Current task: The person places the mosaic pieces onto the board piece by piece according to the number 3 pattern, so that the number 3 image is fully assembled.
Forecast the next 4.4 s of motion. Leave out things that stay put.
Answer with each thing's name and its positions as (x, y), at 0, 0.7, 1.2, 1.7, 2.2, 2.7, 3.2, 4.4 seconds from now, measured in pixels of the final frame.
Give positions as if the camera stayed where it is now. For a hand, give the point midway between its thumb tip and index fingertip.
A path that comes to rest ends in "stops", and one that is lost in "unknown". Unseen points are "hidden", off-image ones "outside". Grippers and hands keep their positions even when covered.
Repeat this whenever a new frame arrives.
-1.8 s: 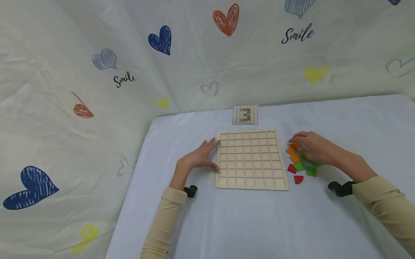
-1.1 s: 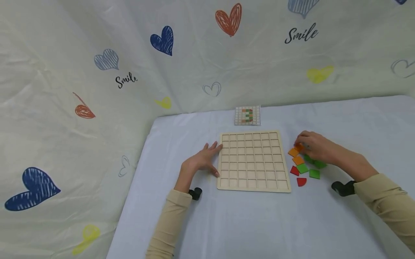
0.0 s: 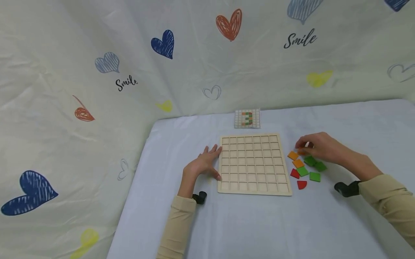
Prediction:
orange square tile: (302, 150) (281, 145) (266, 145) (254, 144) (245, 144) (241, 146) stops
right hand: (304, 151) (287, 146) (273, 145) (260, 144) (251, 144) (248, 146) (248, 148) (276, 149)

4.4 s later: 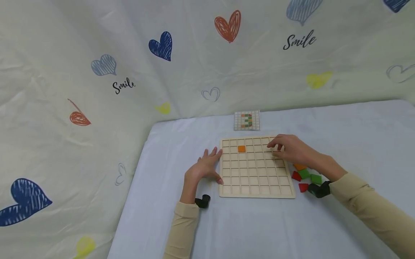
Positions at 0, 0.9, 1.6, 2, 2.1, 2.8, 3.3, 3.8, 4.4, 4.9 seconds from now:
green square tile: (311, 163) (311, 163) (308, 161) (306, 158) (305, 159) (297, 154) (285, 152) (274, 148) (261, 146) (253, 147)
right hand: (277, 152) (309, 161) (312, 163) (309, 157) (308, 157) (304, 155) (292, 153) (281, 148) (267, 146) (259, 148)

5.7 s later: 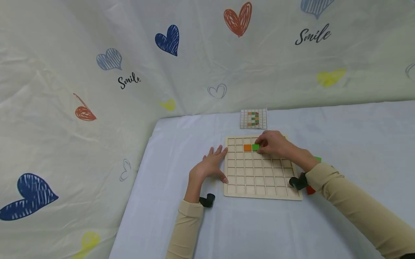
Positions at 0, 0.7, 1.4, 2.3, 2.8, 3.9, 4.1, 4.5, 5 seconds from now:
right hand: (262, 149) (262, 149) (268, 147) (290, 150) (303, 155) (307, 160) (307, 159) (313, 160) (312, 174)

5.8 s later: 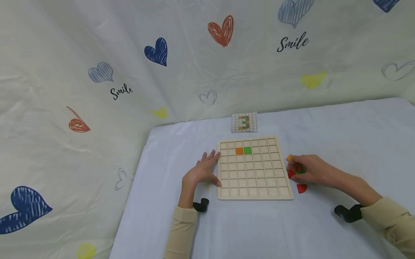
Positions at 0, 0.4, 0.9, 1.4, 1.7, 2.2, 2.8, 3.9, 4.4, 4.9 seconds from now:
red quarter-circle tile: (292, 174) (290, 170) (287, 165) (281, 158) (276, 155) (268, 151) (259, 148) (256, 150) stops
right hand: (296, 176) (295, 171) (293, 166) (287, 158) (281, 155) (273, 151) (264, 147) (260, 148) (263, 149) (277, 153)

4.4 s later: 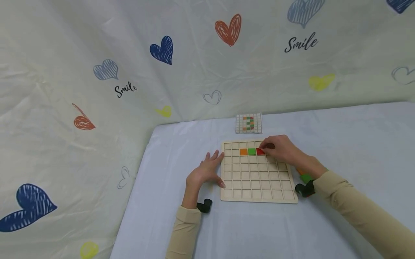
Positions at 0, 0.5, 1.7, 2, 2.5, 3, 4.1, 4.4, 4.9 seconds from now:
right hand: (268, 150) (282, 155) (301, 163) (301, 163) (300, 160) (300, 159) (299, 160) (301, 161) (302, 162)

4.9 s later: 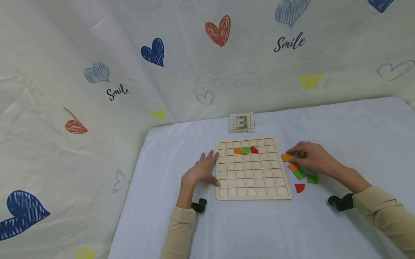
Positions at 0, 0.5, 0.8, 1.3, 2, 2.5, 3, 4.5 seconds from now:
green square tile: (303, 155) (303, 155) (303, 157) (298, 154) (290, 152) (282, 153) (272, 153) (256, 156)
right hand: (295, 158) (304, 159) (305, 160) (304, 156) (298, 154) (289, 154) (279, 153) (263, 157)

